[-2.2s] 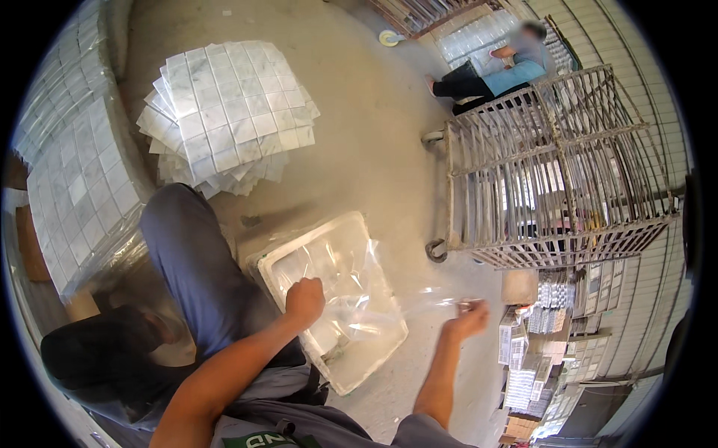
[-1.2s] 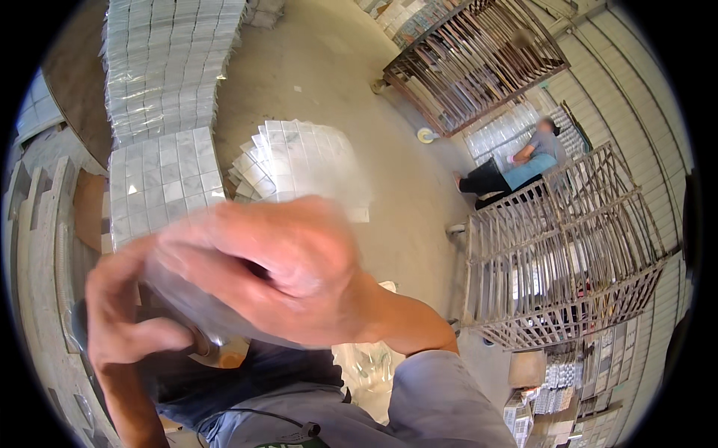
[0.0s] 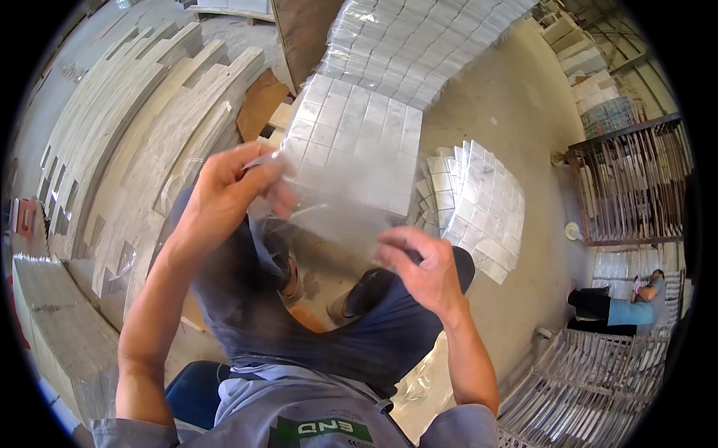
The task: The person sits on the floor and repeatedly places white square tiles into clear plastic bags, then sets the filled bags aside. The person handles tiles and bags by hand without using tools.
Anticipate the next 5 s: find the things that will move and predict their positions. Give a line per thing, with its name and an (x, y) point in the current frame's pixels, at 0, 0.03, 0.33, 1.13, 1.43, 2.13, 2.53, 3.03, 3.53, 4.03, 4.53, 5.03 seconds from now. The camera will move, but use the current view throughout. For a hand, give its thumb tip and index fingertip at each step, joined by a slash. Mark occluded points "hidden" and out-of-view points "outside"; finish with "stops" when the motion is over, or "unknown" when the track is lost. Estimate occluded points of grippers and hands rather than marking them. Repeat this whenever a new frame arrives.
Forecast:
clear plastic sheet: (322, 246) (321, 248) (319, 233) (326, 179) (258, 171) (277, 197) (329, 160) (351, 147) (351, 148) (352, 153) (356, 147) (356, 147)
white marble mosaic tile sheet: (490, 208) (490, 208) (490, 208) (490, 208) (490, 208) (490, 208) (490, 208) (490, 208) (490, 208) (490, 208) (490, 208) (472, 232)
left hand: (280, 167)/(292, 175) (273, 177)/(284, 185) (275, 193)/(281, 189) (278, 115)/(282, 116) (222, 112)/(219, 113) (233, 128)/(238, 133) (268, 104)/(270, 110) (310, 93)/(308, 97) (308, 83)/(307, 84) (329, 138)/(328, 127) stops
right hand: (386, 253)/(384, 241) (384, 257)/(381, 246) (383, 260)/(379, 259) (392, 160)/(388, 161) (322, 219)/(323, 216) (363, 202)/(354, 203) (396, 160)/(394, 161) (423, 132)/(422, 134) (416, 114)/(419, 118) (405, 111)/(410, 117) (479, 151)/(482, 146) (516, 205)/(523, 209)

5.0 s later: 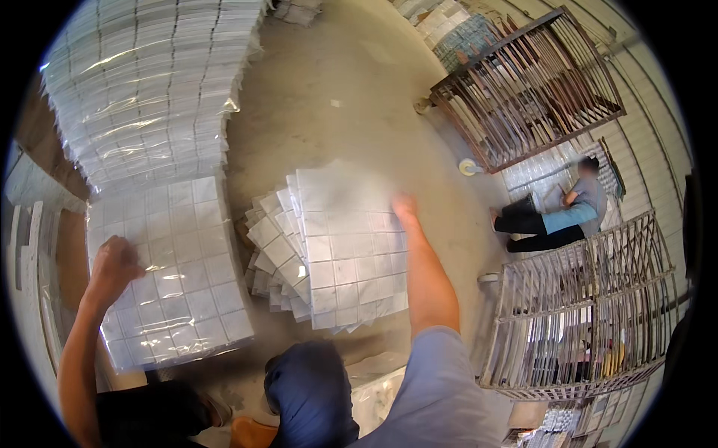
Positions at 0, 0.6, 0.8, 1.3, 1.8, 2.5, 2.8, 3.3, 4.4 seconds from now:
white marble mosaic tile sheet: (355, 243) (354, 238) (360, 235) (424, 258) (322, 300) (192, 256) (190, 262) (184, 279) (186, 274)
left hand: (135, 274)/(126, 261) (129, 272)/(119, 260) (135, 268)/(128, 256) (141, 254)/(136, 252) (244, 416)/(241, 363) (150, 327)/(153, 326) (146, 331)/(151, 330) (122, 345)/(109, 342) (115, 317)/(102, 303)
right hand: (391, 192)/(401, 190) (388, 175)/(392, 172) (399, 173)/(403, 169) (579, 245)/(569, 214) (676, 163)/(643, 122) (240, 146)/(245, 144) (240, 156)/(244, 155) (277, 205)/(283, 194) (292, 272)/(300, 277)

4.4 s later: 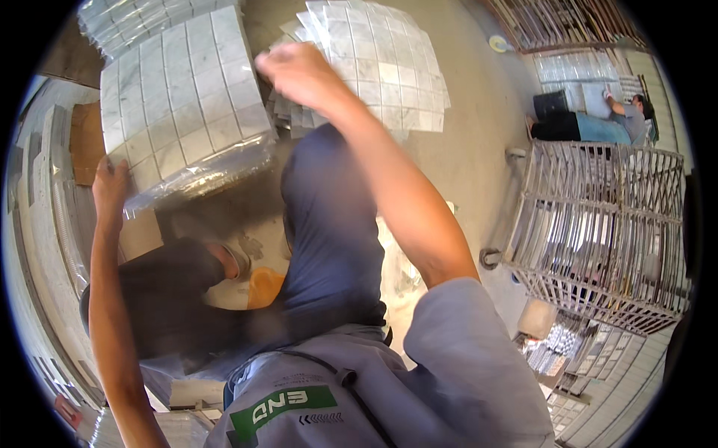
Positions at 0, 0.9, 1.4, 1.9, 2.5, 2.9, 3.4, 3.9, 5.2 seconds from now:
clear plastic sheet: hidden hidden hidden hidden (385, 272) (398, 276) (412, 287) (432, 303) (518, 257)
left hand: (119, 160)/(111, 157) (113, 157)/(103, 157) (111, 158)/(106, 158) (112, 157)/(108, 157) (117, 155)/(115, 156) (119, 160)/(107, 158) (192, 158)/(191, 126) (448, 304)/(435, 290) (434, 262)/(427, 232)
right hand: (260, 61)/(274, 76) (388, 243)/(386, 245) (406, 257)/(408, 259) (373, 278)/(368, 259) (368, 273)/(366, 272) (386, 293)/(390, 289) (443, 277)/(443, 281) (439, 305)/(434, 321) (575, 282)/(560, 272)

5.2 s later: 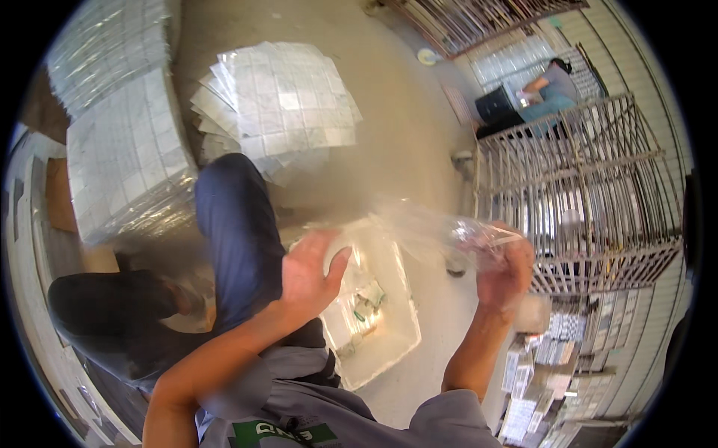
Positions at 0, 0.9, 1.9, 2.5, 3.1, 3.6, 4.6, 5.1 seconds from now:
clear plastic sheet: (432, 233) (110, 173) (141, 214) (133, 160) (137, 161) (136, 159) (127, 160) (127, 160)
white marble mosaic tile sheet: (292, 99) (292, 99) (292, 99) (292, 99) (292, 99) (292, 99) (302, 111) (287, 79)
left hand: (351, 263)/(337, 234) (60, 143)/(68, 132) (67, 227)/(72, 216) (71, 140)/(71, 136) (75, 125)/(72, 123) (117, 155)/(111, 152) (111, 159)/(104, 156) (119, 151)/(114, 150)
right hand: (515, 241)/(491, 236) outside (186, 147)/(188, 155) (174, 84)/(177, 86) (173, 78)/(179, 78) (169, 74)/(177, 82) (336, 59)/(343, 57) (338, 29)/(338, 26)

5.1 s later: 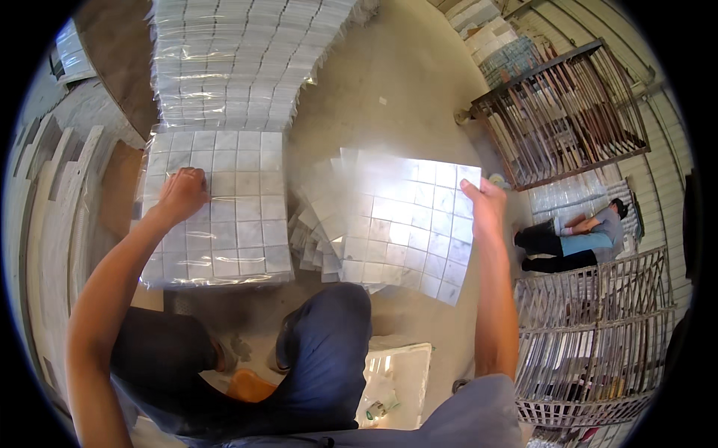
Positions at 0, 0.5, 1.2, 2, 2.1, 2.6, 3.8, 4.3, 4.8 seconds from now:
white marble mosaic tile sheet: (409, 222) (455, 203) (271, 211) (225, 200) (227, 206) (211, 214) (220, 211) stops
left hand: (204, 195)/(198, 190) (199, 193)/(197, 187) (212, 282)/(217, 274) (176, 253)/(173, 258) (176, 252)/(175, 258) (146, 250)/(137, 251) (161, 239)/(125, 228) (147, 227)/(120, 218) (149, 236)/(125, 226)
right hand: (465, 185)/(464, 178) (609, 206)/(598, 175) (445, 85)/(435, 70) (297, 125)/(300, 121) (298, 136)/(299, 132) (296, 199)/(313, 189) (443, 346)/(439, 339) (385, 395)/(369, 401) (365, 403)/(360, 401)

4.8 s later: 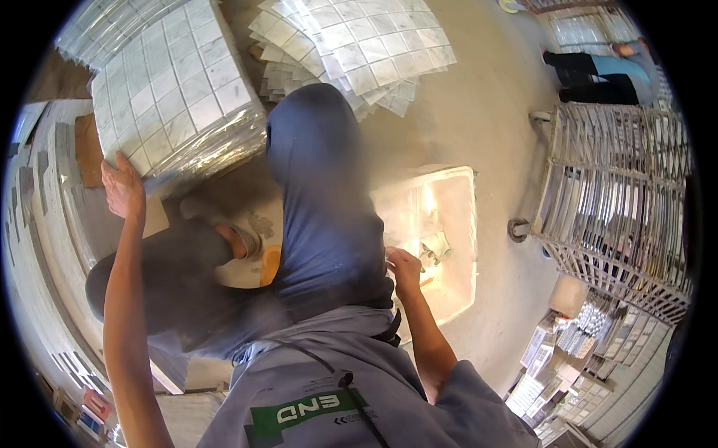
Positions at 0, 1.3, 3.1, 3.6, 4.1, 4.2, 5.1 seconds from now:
clear plastic sheet: (411, 258) (438, 283) (124, 194) (173, 145) (157, 96) (160, 95) (169, 90)
left hand: (118, 152)/(102, 161) (418, 260)/(442, 249) (53, 184)/(70, 175) (97, 125)/(101, 123) (100, 89)/(104, 91) (100, 84)/(104, 87) (101, 92)/(95, 91)
right hand: (390, 251)/(386, 249) (466, 295)/(464, 295) (152, 48)/(165, 42) (217, 36)/(218, 28) outside outside outside

